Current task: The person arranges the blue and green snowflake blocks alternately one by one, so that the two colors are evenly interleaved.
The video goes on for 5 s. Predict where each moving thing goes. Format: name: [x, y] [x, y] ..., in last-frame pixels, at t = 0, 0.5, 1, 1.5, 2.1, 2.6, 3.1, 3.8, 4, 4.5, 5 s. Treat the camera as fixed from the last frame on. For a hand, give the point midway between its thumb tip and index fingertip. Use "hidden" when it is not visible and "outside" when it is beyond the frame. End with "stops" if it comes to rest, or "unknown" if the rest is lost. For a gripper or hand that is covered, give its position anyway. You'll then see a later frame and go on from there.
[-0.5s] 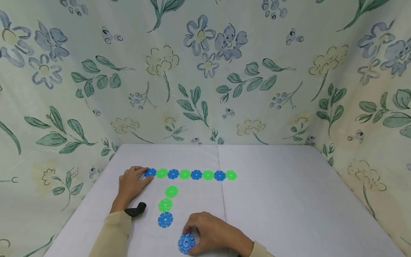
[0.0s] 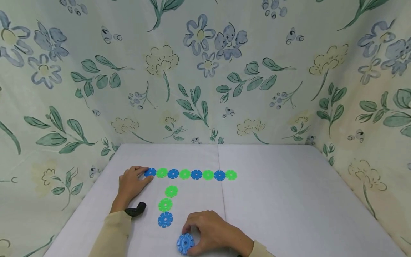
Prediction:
blue snowflake block: [186, 243] [185, 239] [193, 222] [205, 203] [228, 175] [240, 163] [245, 163] [246, 168] [245, 169] [244, 172] [244, 174]
right hand: [187, 245] [187, 242] [195, 225] [207, 204] [231, 177] [244, 165] [248, 164] [249, 169] [249, 171] [248, 174] [248, 176]

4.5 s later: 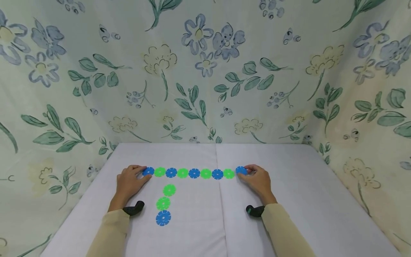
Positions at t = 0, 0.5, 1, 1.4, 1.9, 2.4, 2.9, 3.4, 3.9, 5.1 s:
right hand: [245, 173] [245, 175] [245, 175] [244, 176] [245, 176] [247, 174] [246, 166] [233, 159] [222, 158] [189, 164]

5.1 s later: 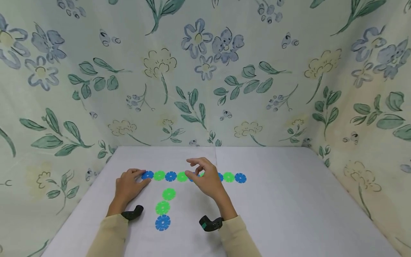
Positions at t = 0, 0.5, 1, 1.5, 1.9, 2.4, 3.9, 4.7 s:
right hand: [188, 167] [179, 178] [174, 188] [173, 194] stops

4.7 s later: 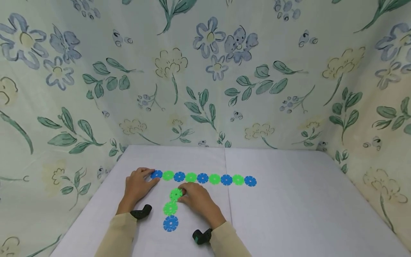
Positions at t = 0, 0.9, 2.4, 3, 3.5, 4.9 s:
green snowflake block: [176, 194] [176, 193] [182, 181] [199, 172] [219, 168] [261, 175]
right hand: [181, 196] [181, 192] [188, 181] [204, 174] [225, 169] [269, 177]

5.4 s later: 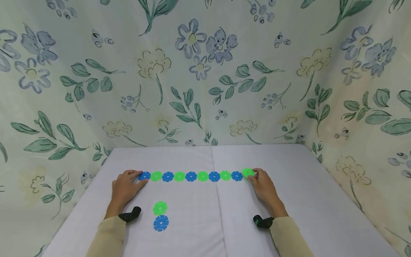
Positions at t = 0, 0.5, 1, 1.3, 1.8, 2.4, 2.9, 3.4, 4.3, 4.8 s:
right hand: [256, 174] [255, 176] [255, 177] [255, 177] [256, 177] [254, 177] [246, 174] [233, 165] [191, 168] [174, 179]

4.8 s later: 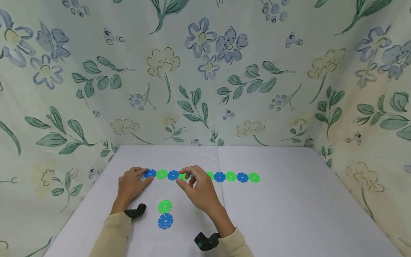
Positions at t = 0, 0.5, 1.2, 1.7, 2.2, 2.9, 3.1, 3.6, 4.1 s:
right hand: [180, 178] [168, 200] [168, 217] [168, 223] [167, 223] [167, 225] stops

